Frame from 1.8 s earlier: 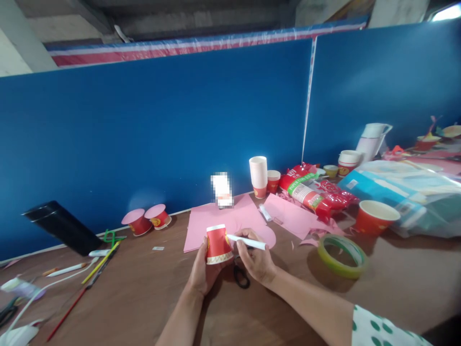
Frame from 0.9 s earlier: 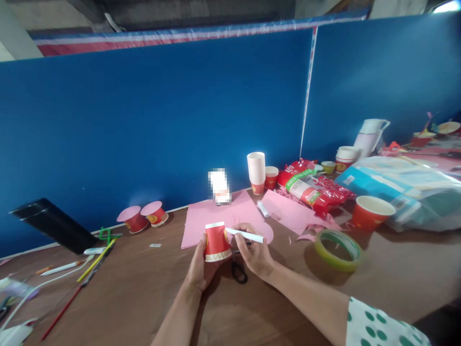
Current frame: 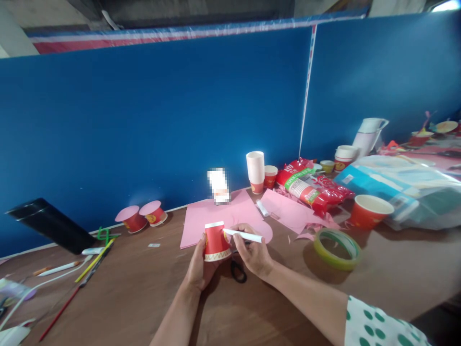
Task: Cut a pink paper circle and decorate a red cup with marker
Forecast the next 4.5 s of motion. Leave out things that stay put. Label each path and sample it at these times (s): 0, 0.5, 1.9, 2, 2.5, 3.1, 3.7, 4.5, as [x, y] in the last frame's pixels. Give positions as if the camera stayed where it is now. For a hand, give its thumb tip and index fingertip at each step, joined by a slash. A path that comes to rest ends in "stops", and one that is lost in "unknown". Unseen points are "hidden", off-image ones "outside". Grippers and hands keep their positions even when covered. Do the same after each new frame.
white marker: [243, 235] [244, 235] [244, 234] [244, 234] [241, 247] [236, 252] [241, 242] [243, 238]
right hand: [236, 233]/[231, 233] [236, 233]/[232, 235] [236, 232]/[232, 235] [237, 232]/[233, 235] [233, 244]/[227, 242] [228, 250]/[222, 248] [234, 240]/[228, 239] [234, 237]/[230, 234]

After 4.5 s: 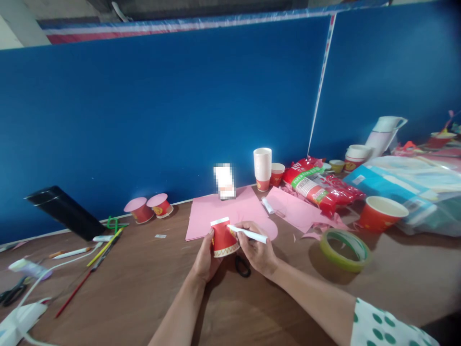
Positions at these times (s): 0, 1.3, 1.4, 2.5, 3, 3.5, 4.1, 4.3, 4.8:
white marker: [249, 234] [248, 234] [249, 234] [242, 245] [242, 244] [242, 244] [243, 242] stops
left hand: [215, 226]/[229, 229] [217, 227]/[229, 228] [217, 227]/[229, 228] [214, 227]/[226, 228] [216, 227]/[226, 228] [216, 227]/[224, 229] [215, 227]/[222, 227] [214, 228]/[221, 227] [212, 227]/[221, 223]
right hand: [240, 232]/[235, 229] [241, 232]/[236, 231] [240, 232]/[236, 231] [234, 243]/[229, 241] [234, 242]/[228, 240] [234, 242]/[228, 241] [235, 240]/[230, 239] [236, 239]/[230, 238] [237, 237]/[232, 235]

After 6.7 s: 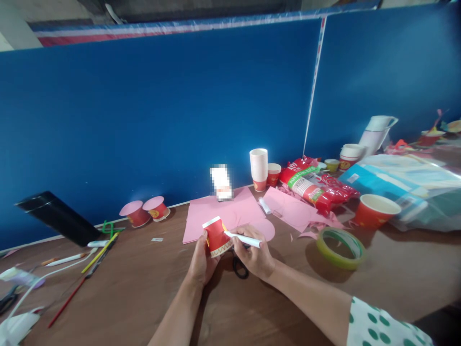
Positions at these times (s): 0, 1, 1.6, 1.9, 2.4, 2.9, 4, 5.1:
left hand: [209, 229]/[220, 228] [212, 229]/[220, 228] [211, 229]/[220, 228] [212, 229]/[219, 226] [212, 229]/[219, 228] [212, 229]/[218, 229] [215, 231]/[222, 228] [219, 233]/[223, 227]

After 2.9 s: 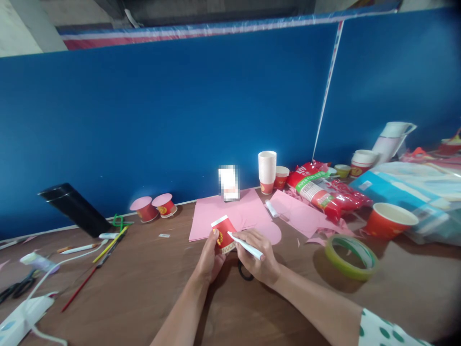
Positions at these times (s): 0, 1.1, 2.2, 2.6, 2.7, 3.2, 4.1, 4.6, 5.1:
right hand: [239, 243]/[230, 238] [240, 241]/[232, 237] [241, 239]/[231, 231] [240, 239]/[231, 231] [240, 239]/[231, 230] [243, 236]/[235, 230] [241, 238]/[232, 232] [243, 235]/[235, 231] [244, 235]/[235, 230]

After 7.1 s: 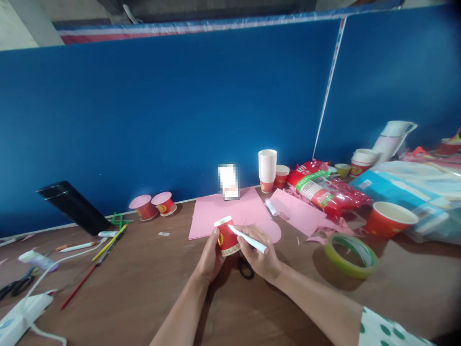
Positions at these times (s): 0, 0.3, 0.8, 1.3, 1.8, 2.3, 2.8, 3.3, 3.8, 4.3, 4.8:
right hand: [240, 236]/[232, 229] [241, 236]/[232, 230] [241, 236]/[232, 230] [240, 239]/[232, 236] [242, 235]/[234, 231] [241, 235]/[233, 232] [241, 237]/[234, 236] [241, 240]/[235, 238] [243, 238]/[237, 237] [245, 234]/[239, 231] [244, 235]/[237, 231]

